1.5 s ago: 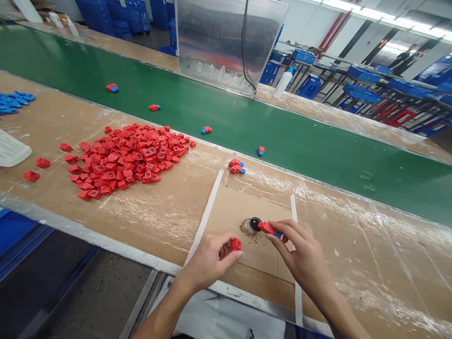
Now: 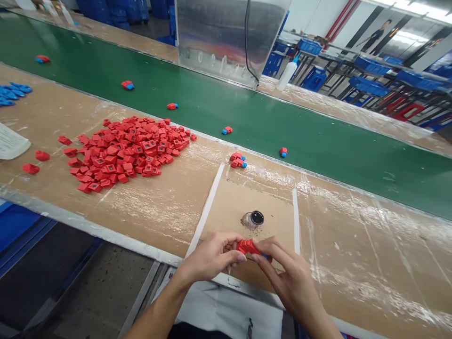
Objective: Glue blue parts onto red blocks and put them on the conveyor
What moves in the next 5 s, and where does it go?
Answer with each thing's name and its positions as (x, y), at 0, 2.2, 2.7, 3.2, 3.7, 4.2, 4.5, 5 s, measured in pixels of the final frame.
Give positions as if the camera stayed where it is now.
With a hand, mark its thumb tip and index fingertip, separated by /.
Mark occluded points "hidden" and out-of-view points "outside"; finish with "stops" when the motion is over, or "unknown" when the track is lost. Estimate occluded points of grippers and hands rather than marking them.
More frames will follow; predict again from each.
red block: hidden (159, 186) (193, 197) (226, 214) (238, 230) (240, 234) (244, 240) (246, 245)
red block with blue tip: (284, 152) (284, 152) (326, 159) (302, 222) (279, 226) (273, 225) (274, 224) (267, 244)
left hand: (247, 257)/(252, 255) (171, 186)/(161, 183) (206, 200)/(202, 202) (231, 217)/(232, 218) (243, 238)/(245, 234) (246, 245)/(247, 237) (250, 248)/(252, 244) (254, 258)/(255, 251)
right hand: (256, 254)/(250, 250) (319, 161)/(322, 157) (317, 168)/(313, 166) (285, 222)/(274, 213) (272, 224)/(267, 217) (272, 223)/(265, 217) (273, 223)/(266, 217) (270, 244)/(264, 236)

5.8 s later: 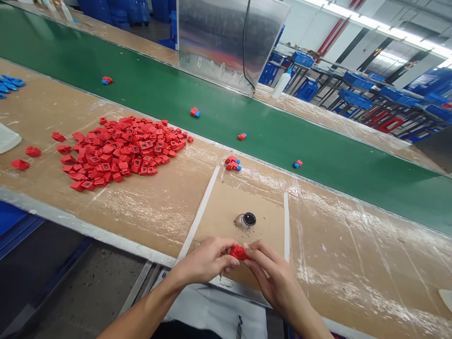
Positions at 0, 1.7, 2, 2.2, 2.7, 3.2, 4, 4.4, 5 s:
red block: hidden hidden hidden (175, 186) (185, 204) (208, 220) (232, 233) (236, 236) (236, 240)
red block with blue tip: (298, 164) (298, 164) (346, 101) (342, 111) (307, 224) (273, 220) (262, 221) (267, 222) (249, 241)
right hand: (250, 258)/(237, 255) (320, 170)/(323, 169) (308, 165)/(307, 164) (303, 171)/(304, 165) (299, 230)/(291, 222) (274, 224)/(266, 215) (264, 224)/(256, 218) (269, 228)/(264, 219) (251, 246)/(247, 236)

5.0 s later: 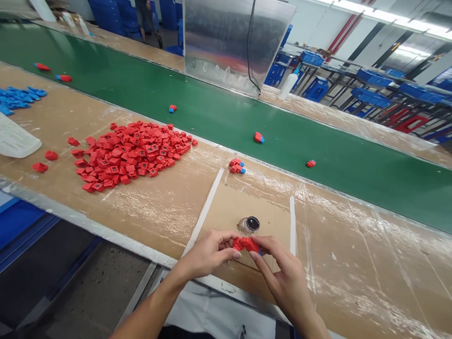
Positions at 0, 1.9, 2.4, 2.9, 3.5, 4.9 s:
red block with blue tip: (259, 137) (259, 137) (292, 134) (299, 151) hidden (295, 186)
red block with blue tip: (172, 108) (172, 108) (172, 108) (172, 108) (172, 108) (291, 235)
red block: hidden hidden hidden (144, 173) (148, 179) (230, 224)
right hand: (254, 251)/(250, 241) (380, 219)/(378, 215) (285, 142)/(287, 137) (284, 166)/(281, 162) (217, 137)/(217, 128) (285, 238)/(280, 224)

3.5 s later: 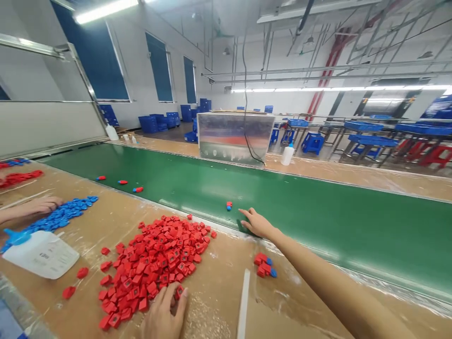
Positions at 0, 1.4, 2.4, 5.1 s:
red block with blue tip: (229, 205) outside outside hidden
red block: (178, 293) outside outside hidden
left hand: (180, 290)/(180, 287) outside outside (197, 290)/(191, 292)
right hand: (243, 221)/(240, 210) outside outside outside

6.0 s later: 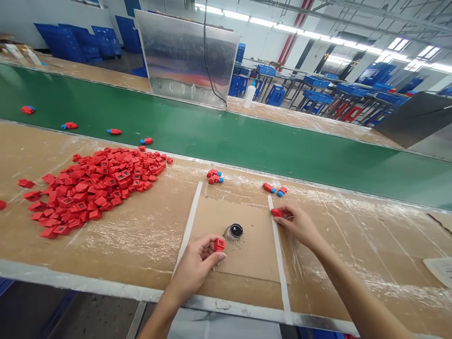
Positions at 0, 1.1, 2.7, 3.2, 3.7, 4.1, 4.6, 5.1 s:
red block with blue tip: (269, 188) (269, 188) (269, 188) (269, 188) (269, 188) (266, 186) (255, 229) (245, 233)
red block with blue tip: (278, 213) (244, 234) (230, 270) hidden hidden hidden hidden hidden
red block: (220, 245) (220, 258) (222, 266) hidden hidden hidden hidden hidden
red block: hidden hidden hidden (113, 198) (126, 199) (138, 218) (216, 242) (214, 251)
left hand: (225, 253)/(225, 248) (226, 268)/(226, 266) (228, 286)/(234, 269) (123, 200)/(121, 195) (130, 198)/(125, 200) (142, 221)/(140, 223) (221, 246)/(221, 247) (220, 255)/(220, 254)
right hand: (275, 215)/(275, 213) (245, 236)/(240, 232) (234, 272)/(228, 271) unknown

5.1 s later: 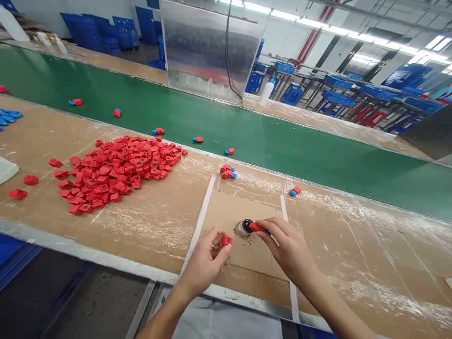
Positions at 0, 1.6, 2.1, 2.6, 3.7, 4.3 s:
red block with blue tip: (258, 227) (244, 260) hidden hidden hidden hidden
red block: (227, 241) (235, 255) hidden hidden hidden hidden
red block: hidden hidden (151, 174) (156, 173) (213, 225) (230, 242)
red block with blue tip: (230, 152) (230, 152) (230, 152) (230, 152) (272, 211) (255, 229)
left hand: (232, 245)/(231, 245) (239, 269)/(245, 255) (155, 177)/(153, 169) (159, 174)/(155, 173) (216, 232)/(218, 227) (234, 250)/(237, 243)
right hand: (261, 231)/(255, 225) (247, 259)/(240, 263) unknown

